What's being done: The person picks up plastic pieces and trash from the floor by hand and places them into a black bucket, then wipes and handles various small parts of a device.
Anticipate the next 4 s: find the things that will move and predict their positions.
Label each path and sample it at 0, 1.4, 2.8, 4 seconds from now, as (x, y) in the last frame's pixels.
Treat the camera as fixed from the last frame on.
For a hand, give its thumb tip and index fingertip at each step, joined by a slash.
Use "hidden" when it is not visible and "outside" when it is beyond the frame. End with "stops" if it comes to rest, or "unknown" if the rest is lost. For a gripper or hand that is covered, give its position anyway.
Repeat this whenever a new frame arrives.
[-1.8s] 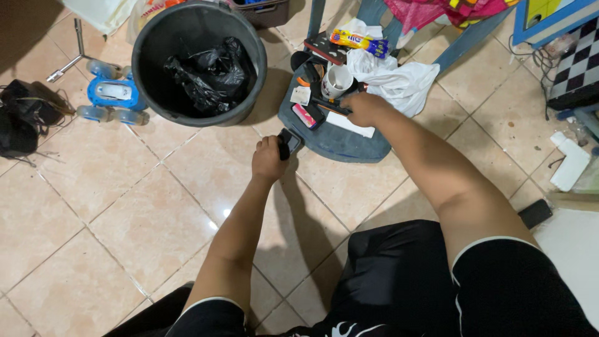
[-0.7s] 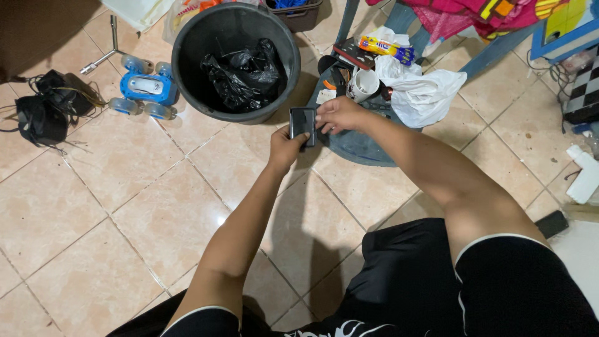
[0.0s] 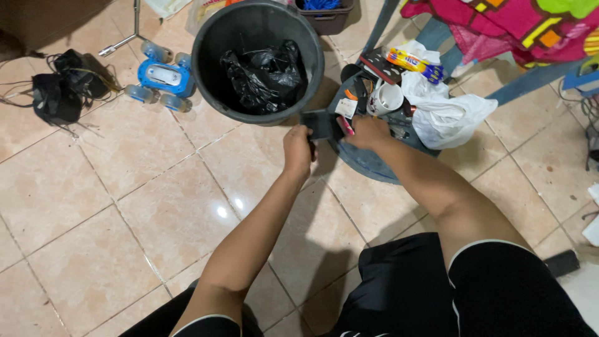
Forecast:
small black plastic casing: (317, 126) (270, 99) hidden hidden
green and black phone with pink battery: (344, 125) (341, 136) (232, 108) outside
left hand: (307, 129)/(313, 131) (329, 133)/(328, 128) (231, 110)/(215, 64) outside
right hand: (345, 142)/(355, 129) (356, 128)/(348, 127) (273, 103)/(278, 70) (8, 60)/(13, 47)

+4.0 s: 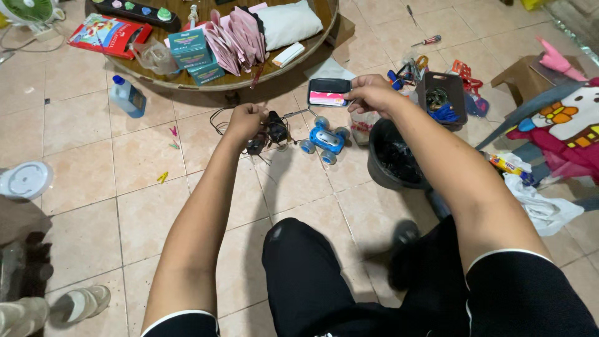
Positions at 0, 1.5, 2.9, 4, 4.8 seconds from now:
green and black phone with pink battery: (328, 92) (311, 39) outside outside hidden
left hand: (268, 111)/(268, 114) (301, 67)/(300, 64) (323, 89)/(323, 84) (395, 138)/(394, 134) (478, 178)/(484, 181)
right hand: (347, 96)/(347, 92) (317, 50)/(317, 48) (343, 94)/(341, 88) (447, 132)/(444, 126) (476, 186)/(470, 172)

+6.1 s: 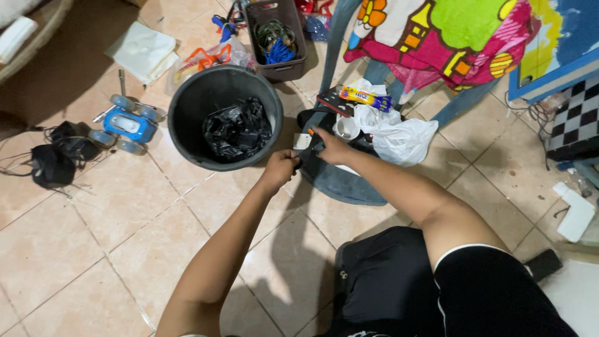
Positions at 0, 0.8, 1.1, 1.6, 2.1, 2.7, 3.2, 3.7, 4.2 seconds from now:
black strap with lettering: (310, 152) (256, 153) (239, 148) (227, 143) (210, 141) (212, 140) (212, 147) (214, 144) (220, 145)
left hand: (297, 159)/(300, 162) (215, 163)/(222, 170) (151, 140)/(158, 145) (138, 144)/(126, 137) (228, 161)/(224, 140) (211, 143)/(217, 140) (235, 142)/(241, 135) (239, 142)/(238, 137) (228, 138)/(234, 142)
right hand: (318, 154)/(313, 126) (299, 133)/(309, 132) (300, 153)/(302, 150) (286, 154)/(281, 151) (262, 157)/(247, 138) (255, 162)/(249, 153) (248, 133)/(253, 131) (244, 136)/(248, 124) (248, 139)/(243, 133)

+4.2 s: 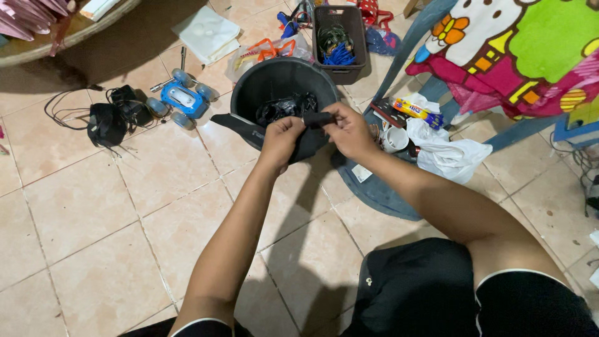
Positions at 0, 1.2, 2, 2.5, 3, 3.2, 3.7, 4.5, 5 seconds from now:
black strap with lettering: (295, 126) (306, 134) (297, 133) (250, 120) (251, 133) (255, 125) (266, 116) (269, 107) (271, 113)
left hand: (304, 121)/(308, 125) (300, 116)/(305, 106) (294, 120)/(294, 112) (241, 105)/(242, 96) (256, 119)/(256, 105) (260, 115)/(253, 95) (265, 108)/(261, 91) (267, 106)/(267, 98) (271, 110)/(272, 109)
right hand: (324, 125)/(321, 117) (316, 113)/(318, 106) (301, 122)/(301, 109) (254, 103)/(249, 95) (269, 122)/(261, 111) (273, 110)/(267, 98) (275, 109)/(278, 90) (276, 107)/(276, 88) (283, 110)/(276, 98)

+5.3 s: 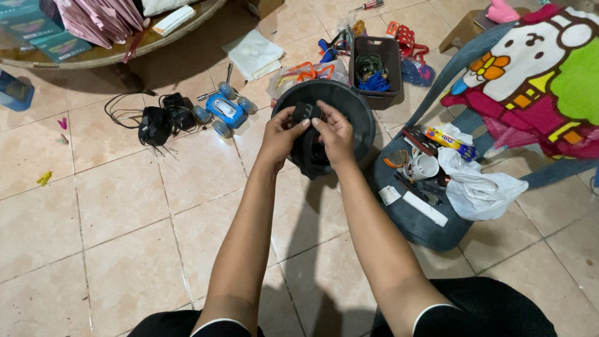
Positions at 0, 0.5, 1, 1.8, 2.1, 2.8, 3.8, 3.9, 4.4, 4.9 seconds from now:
left hand: (307, 122)/(306, 111) (306, 120)/(304, 126) (306, 123)/(302, 111) (305, 122)/(303, 111) (305, 125)/(304, 117) (309, 124)/(306, 117) (303, 117)/(300, 107) (303, 118)/(300, 107) (299, 112)/(304, 107) (305, 123)/(303, 115)
right hand: (316, 122)/(318, 104) (318, 124)/(317, 112) (315, 124)/(319, 110) (312, 123)/(318, 109) (315, 123)/(318, 113) (316, 121)/(321, 105) (310, 128)/(309, 115) (311, 128)/(311, 111) stops

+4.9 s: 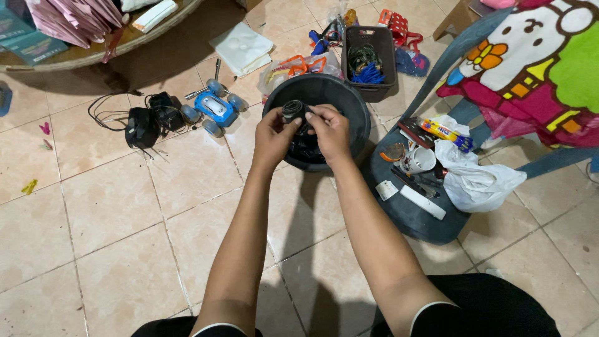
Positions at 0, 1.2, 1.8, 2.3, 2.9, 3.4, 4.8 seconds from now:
black strap with lettering: (294, 111) (307, 110) (298, 115) (297, 114) (291, 117) (286, 127) (312, 129)
left hand: (298, 121)/(296, 113) (303, 123)/(294, 99) (294, 126)/(291, 115) (295, 124)/(300, 115) (289, 116)/(285, 106) (282, 116)/(276, 109) (308, 134)/(308, 117)
right hand: (309, 114)/(306, 110) (317, 110)/(323, 104) (302, 130)/(303, 120) (304, 126)/(308, 121) (299, 131)/(303, 128) (290, 138)/(293, 128) (318, 132)/(326, 128)

